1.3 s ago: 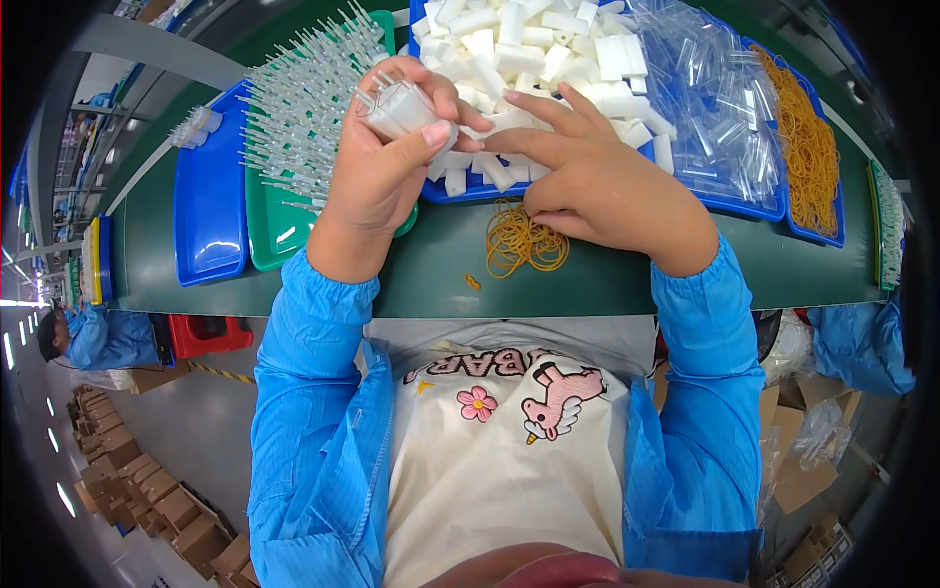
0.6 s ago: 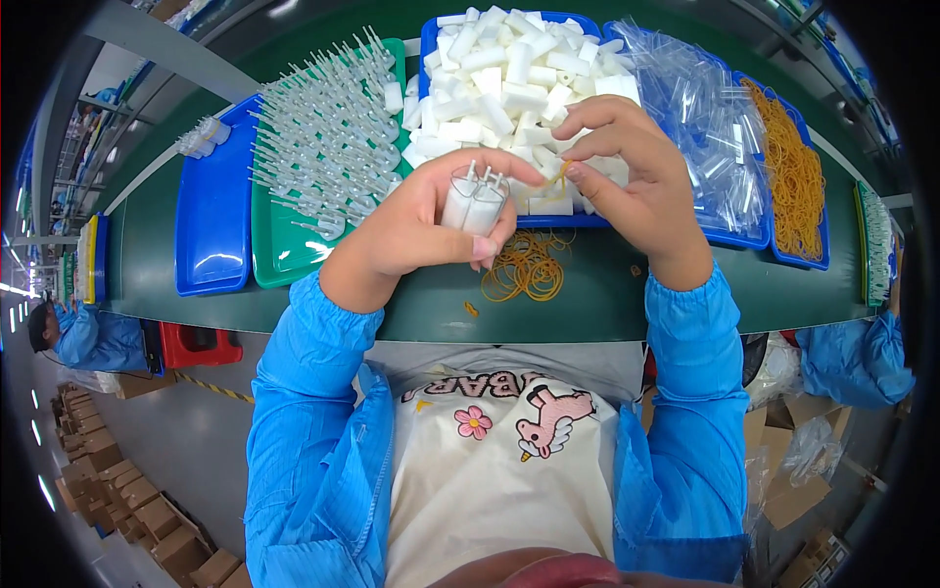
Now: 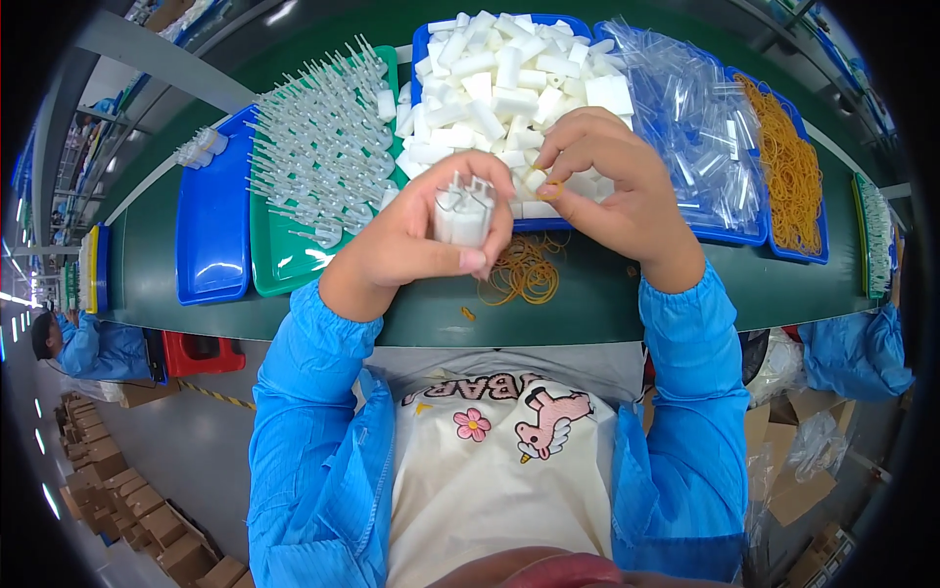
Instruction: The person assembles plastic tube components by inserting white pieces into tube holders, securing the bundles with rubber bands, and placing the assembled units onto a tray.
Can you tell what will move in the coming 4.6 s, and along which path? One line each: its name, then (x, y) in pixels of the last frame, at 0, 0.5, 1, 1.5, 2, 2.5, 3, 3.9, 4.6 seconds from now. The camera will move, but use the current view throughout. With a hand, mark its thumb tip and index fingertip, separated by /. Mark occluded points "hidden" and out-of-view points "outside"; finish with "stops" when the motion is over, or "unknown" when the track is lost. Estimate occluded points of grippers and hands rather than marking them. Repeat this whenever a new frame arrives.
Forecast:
bundle of white-filled plastic tubes: (463, 213) (483, 225) (481, 221) (476, 261) (475, 288) (512, 288) (502, 208) (456, 193) (472, 196)
yellow rubber band: (545, 188) (536, 184) (526, 180) (541, 215) (557, 256) hidden hidden (542, 222) (555, 151)
left hand: (485, 269)/(520, 190) (507, 279)/(538, 181) (507, 270)/(532, 180) (478, 323)/(525, 267) (466, 342)/(514, 310) (508, 328)/(543, 289) (523, 254)/(537, 213) (445, 204)/(484, 154) (497, 238)/(485, 164)
right hand: (551, 191)/(564, 182) (550, 192)/(551, 181) (557, 183)/(561, 171) (562, 179)/(569, 169) (626, 216)/(625, 222) (568, 276)/(535, 280) (572, 278)/(545, 268) (571, 231)/(579, 228) (558, 185)/(511, 130)

